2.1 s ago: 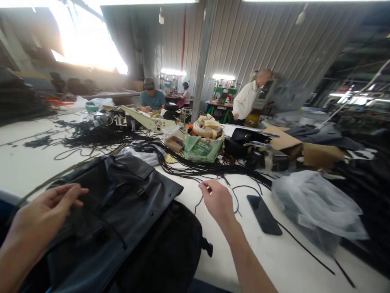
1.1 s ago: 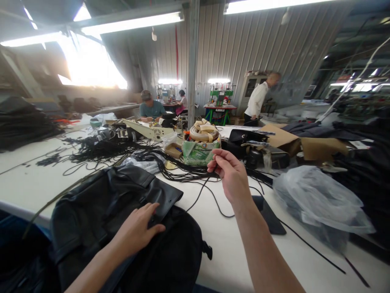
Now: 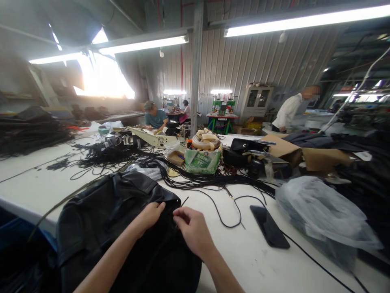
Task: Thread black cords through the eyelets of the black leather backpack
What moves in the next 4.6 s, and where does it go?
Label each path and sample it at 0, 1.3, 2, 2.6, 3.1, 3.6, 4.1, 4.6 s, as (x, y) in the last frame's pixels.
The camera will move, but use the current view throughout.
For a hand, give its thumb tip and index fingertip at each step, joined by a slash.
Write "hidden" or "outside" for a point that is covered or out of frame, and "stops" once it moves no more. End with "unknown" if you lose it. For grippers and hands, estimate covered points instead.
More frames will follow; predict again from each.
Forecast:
black drawstring cord: (182, 204) (176, 206) (177, 205) (177, 205) (177, 205) (177, 206) (196, 188) (204, 186)
left hand: (168, 202)/(165, 214) (174, 199)/(173, 201) (176, 198)/(174, 205) (178, 198)/(175, 206) (178, 196)/(175, 205) (179, 196)/(177, 203) (168, 198)/(171, 197) (166, 240)/(167, 225)
right hand: (176, 217)/(172, 216) (179, 203)/(174, 199) (178, 203)/(172, 198) (178, 203)/(172, 200) (178, 203)/(172, 200) (175, 197)/(175, 200) (224, 167)/(221, 169) (233, 153)/(235, 154)

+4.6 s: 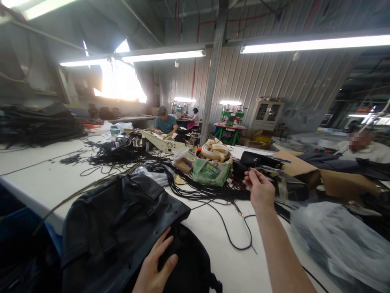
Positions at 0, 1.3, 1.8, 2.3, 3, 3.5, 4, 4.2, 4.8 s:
black leather backpack: (133, 238) (124, 242) (124, 245) (125, 242) (125, 235) (130, 234) (125, 238) (122, 241) (123, 245)
black drawstring cord: (214, 199) (204, 203) hidden hidden (189, 208) (189, 208) (182, 219) (180, 224) (171, 239)
left hand: (172, 254)/(173, 237) (183, 233)/(184, 219) (171, 214)/(177, 212) (169, 212)/(171, 210) (158, 234)/(162, 230) unknown
right hand: (248, 169)/(250, 169) (181, 214)/(170, 211) (180, 211)/(169, 204) (178, 210)/(170, 207) (164, 228)/(162, 228) (147, 266)/(141, 262) outside/(133, 285) (155, 279)/(144, 271) (171, 238)/(167, 236)

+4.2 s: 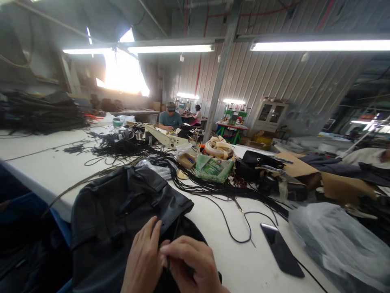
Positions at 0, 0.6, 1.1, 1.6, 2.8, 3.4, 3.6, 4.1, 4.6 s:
black leather backpack: (134, 226) (134, 230) (137, 229) (138, 227) (138, 235) (144, 238) stops
black drawstring cord: (187, 214) (178, 228) (164, 224) (162, 223) (163, 225) (151, 236) (154, 226) (159, 204) (155, 215)
left hand: (156, 240)/(161, 222) (157, 234)/(161, 226) (157, 222)/(161, 225) (158, 221)/(162, 223) (166, 225)/(166, 233) (136, 217)/(131, 217) (146, 208)/(144, 212) (171, 191)/(167, 197) (166, 194)/(161, 198)
right hand: (167, 261)/(159, 252) (182, 226)/(177, 224) (171, 229)/(168, 232) (168, 227)/(166, 232) (163, 231)/(157, 235) (169, 216)/(166, 222) (167, 214)/(166, 221) (164, 203)/(159, 210) (162, 207)/(155, 217)

